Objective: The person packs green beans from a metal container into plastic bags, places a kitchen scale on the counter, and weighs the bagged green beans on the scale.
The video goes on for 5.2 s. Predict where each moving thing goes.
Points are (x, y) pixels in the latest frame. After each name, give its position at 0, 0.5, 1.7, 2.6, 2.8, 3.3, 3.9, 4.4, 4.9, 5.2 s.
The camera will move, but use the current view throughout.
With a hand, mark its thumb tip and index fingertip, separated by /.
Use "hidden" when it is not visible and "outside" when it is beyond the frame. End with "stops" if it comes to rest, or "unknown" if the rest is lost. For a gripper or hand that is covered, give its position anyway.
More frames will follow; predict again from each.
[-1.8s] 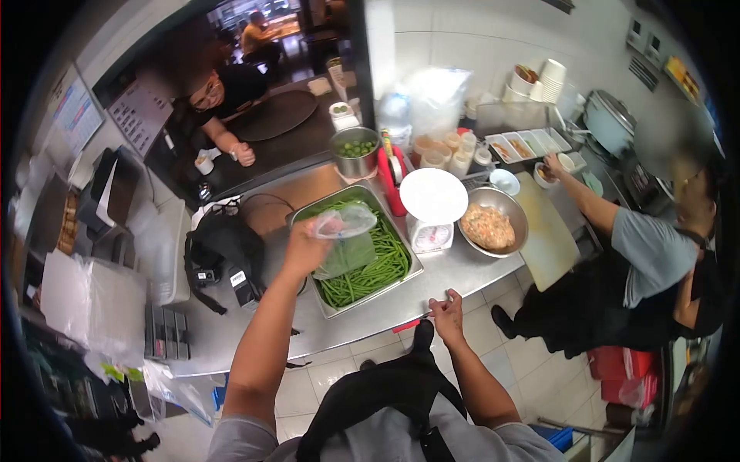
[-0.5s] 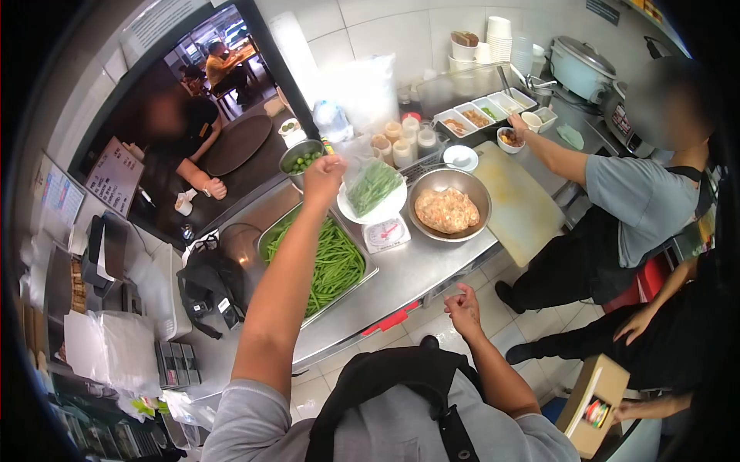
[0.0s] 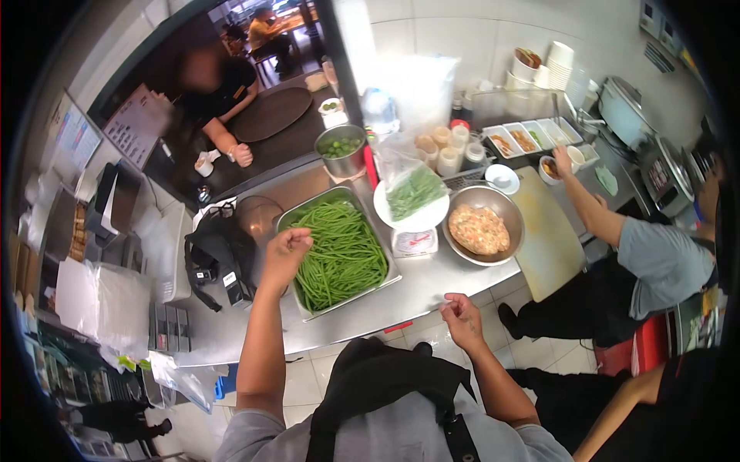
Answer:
clear plastic bag of green beans: (412, 188) (403, 184) (266, 240) (282, 259) (286, 256) (274, 246) (268, 249) (275, 252) (290, 250) (294, 250)
left hand: (310, 240)/(309, 235) (255, 238)/(258, 235) (242, 226)/(244, 231) (256, 260)/(255, 259) (255, 259)/(255, 257) (244, 244)/(245, 245) (243, 233)/(247, 239) (251, 235)/(254, 240) (263, 235)/(267, 239) (268, 236)/(271, 240)
right hand: (440, 308)/(445, 298) (393, 145)/(384, 124) (333, 268)/(325, 231) (338, 253)/(326, 238) (338, 250)/(327, 232) (334, 240)/(336, 229) (343, 246)/(347, 234) (344, 246)/(347, 228) (338, 240)/(338, 231) (335, 238)/(330, 231)

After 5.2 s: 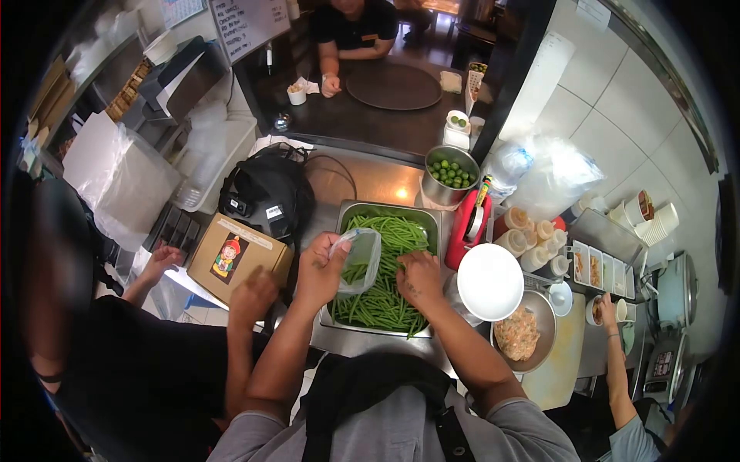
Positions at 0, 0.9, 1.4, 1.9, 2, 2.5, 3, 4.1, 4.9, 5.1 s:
small handful of green beans: hidden hidden (420, 250) (413, 248) (410, 250) (415, 232) hidden hidden hidden hidden
left hand: (347, 244)/(346, 249) (350, 252)/(350, 256) (350, 251)/(351, 254) (343, 253)/(344, 257) (342, 253)/(344, 257) (347, 253)/(349, 257) (336, 253)/(339, 257) (336, 256)/(338, 260) (338, 256)/(341, 260) (344, 260)/(347, 264)
right hand: (402, 271)/(401, 262) (401, 271)/(405, 263) (413, 257)/(421, 250) (405, 237)/(402, 242) (402, 239)/(400, 244) (415, 219)/(407, 228) (395, 281)/(402, 272) (403, 236)/(407, 237) (395, 267)/(399, 260) (399, 265)/(402, 258)

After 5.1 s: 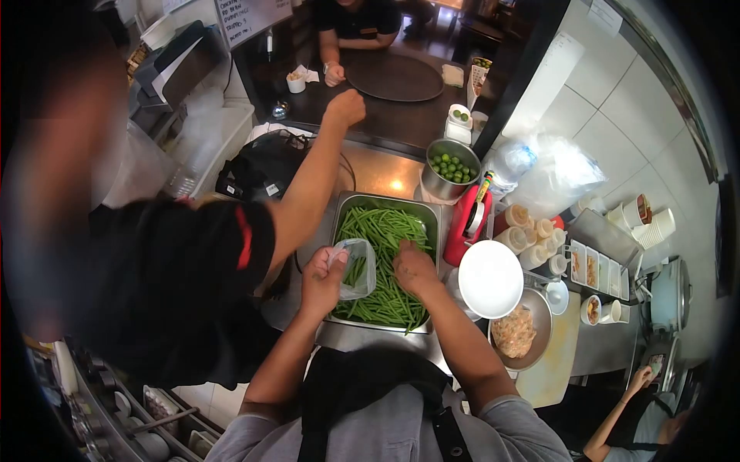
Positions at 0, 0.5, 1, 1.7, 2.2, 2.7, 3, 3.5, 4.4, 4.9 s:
clear plastic bag of green beans: (355, 269) (357, 273) (361, 275) (378, 280) (369, 285) (374, 280) (367, 270) (364, 269) (400, 270) (497, 276)
left hand: (345, 254)/(347, 258) (347, 257)/(349, 260) (354, 266)/(353, 266) (367, 276)/(369, 281) (382, 303)/(384, 297) (379, 291)/(379, 287) (365, 281)/(365, 278) (347, 272)/(348, 271) (382, 230)/(385, 230) (492, 292)/(495, 262)
right hand: (398, 259)/(402, 252) (391, 264)/(401, 259) (396, 253)/(404, 251) (377, 311)/(368, 303) (378, 281)/(370, 283) (356, 283)/(347, 286) (346, 266)/(342, 267) (343, 268)/(343, 272) (410, 275)/(414, 251) (517, 271)/(509, 250)

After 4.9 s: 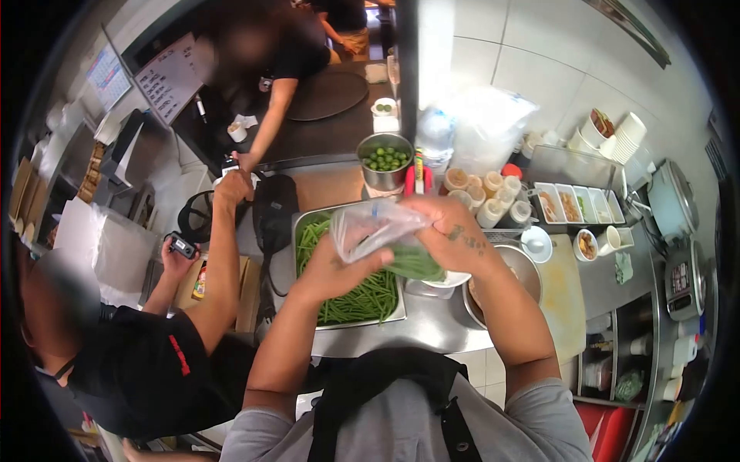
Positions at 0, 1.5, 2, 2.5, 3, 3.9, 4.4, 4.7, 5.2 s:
clear plastic bag of green beans: (387, 240) (430, 237) (429, 241) (423, 239) stops
left hand: (390, 257)/(387, 228) (418, 223)/(409, 220) (413, 241)/(408, 233) (362, 307)/(363, 301) (352, 398)/(352, 396) (333, 428)/(335, 428) (334, 428)/(336, 429) (335, 430)/(335, 430) (324, 440)/(323, 438)
right hand: (410, 229)/(395, 212) (499, 279)/(499, 268) (459, 283)/(455, 262) (450, 351)/(449, 341) (369, 318)/(371, 313) (377, 289)/(382, 281) (442, 236)/(442, 229) (373, 312)/(373, 307) (373, 307)/(372, 305)

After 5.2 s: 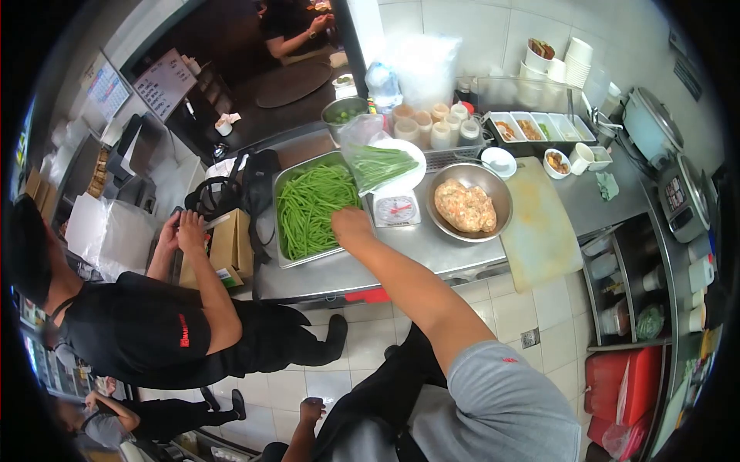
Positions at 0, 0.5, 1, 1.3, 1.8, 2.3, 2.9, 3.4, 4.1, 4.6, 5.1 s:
left hand: (323, 401)/(323, 400) (332, 399)/(334, 400) (332, 404)/(335, 405) (325, 398)/(329, 399) (322, 405)/(324, 407) (332, 405)/(335, 410) (330, 395)/(333, 396) (319, 405)/(319, 409) (336, 407)/(337, 409) (333, 395)/(335, 398) (329, 389)/(333, 391)
right hand: (341, 228)/(341, 228) (358, 156)/(362, 154) (328, 216)/(328, 210) (334, 235)/(333, 234) (331, 232)/(330, 230) (383, 143)/(385, 141) (335, 233)/(335, 229) (339, 233)/(339, 233) (363, 138)/(369, 137) (384, 141)/(387, 136) (380, 130)/(388, 120)

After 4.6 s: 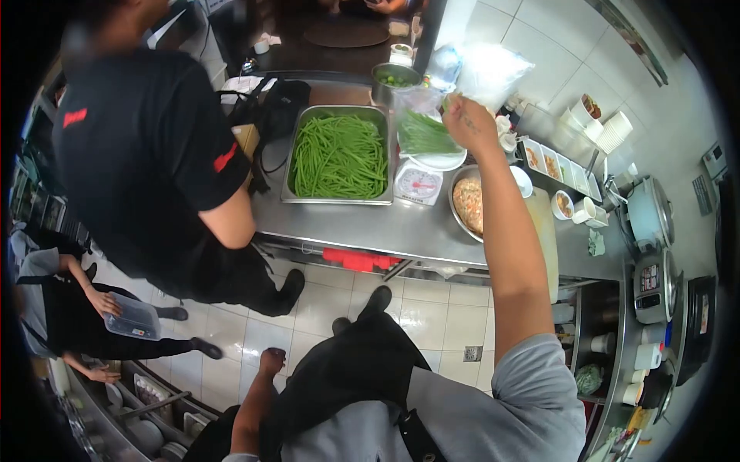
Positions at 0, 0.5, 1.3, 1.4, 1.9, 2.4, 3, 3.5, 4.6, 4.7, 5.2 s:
clear plastic bag of green beans: (423, 127) (423, 127) (423, 127) (423, 127) (423, 127) (423, 127) (422, 149) (422, 151) (374, 76) (366, 101) (346, 143)
small handful of green beans: hidden (431, 131) (427, 120) (425, 120) (424, 121) (422, 120) (461, 98) (453, 118) (468, 77) (426, 96) hidden
left hand: (283, 352)/(285, 355) (283, 345)/(285, 348) (352, 253)/(352, 246) (356, 235)/(356, 228) (377, 153)/(377, 151) (393, 87)/(396, 91) (406, 90)/(399, 101) (397, 110)/(392, 113) (372, 45)/(373, 51) (361, 78)/(362, 84) (373, 145)/(372, 143)
right hand: (448, 117)/(451, 114) (459, 106)/(466, 101) (440, 123)/(435, 106) (438, 124)/(433, 107) (437, 128)/(429, 123) (432, 125)/(430, 121) (457, 107)/(454, 106) (452, 126)/(459, 124) (454, 77)/(444, 78) (416, 92)/(404, 97) (360, 165)/(362, 176)

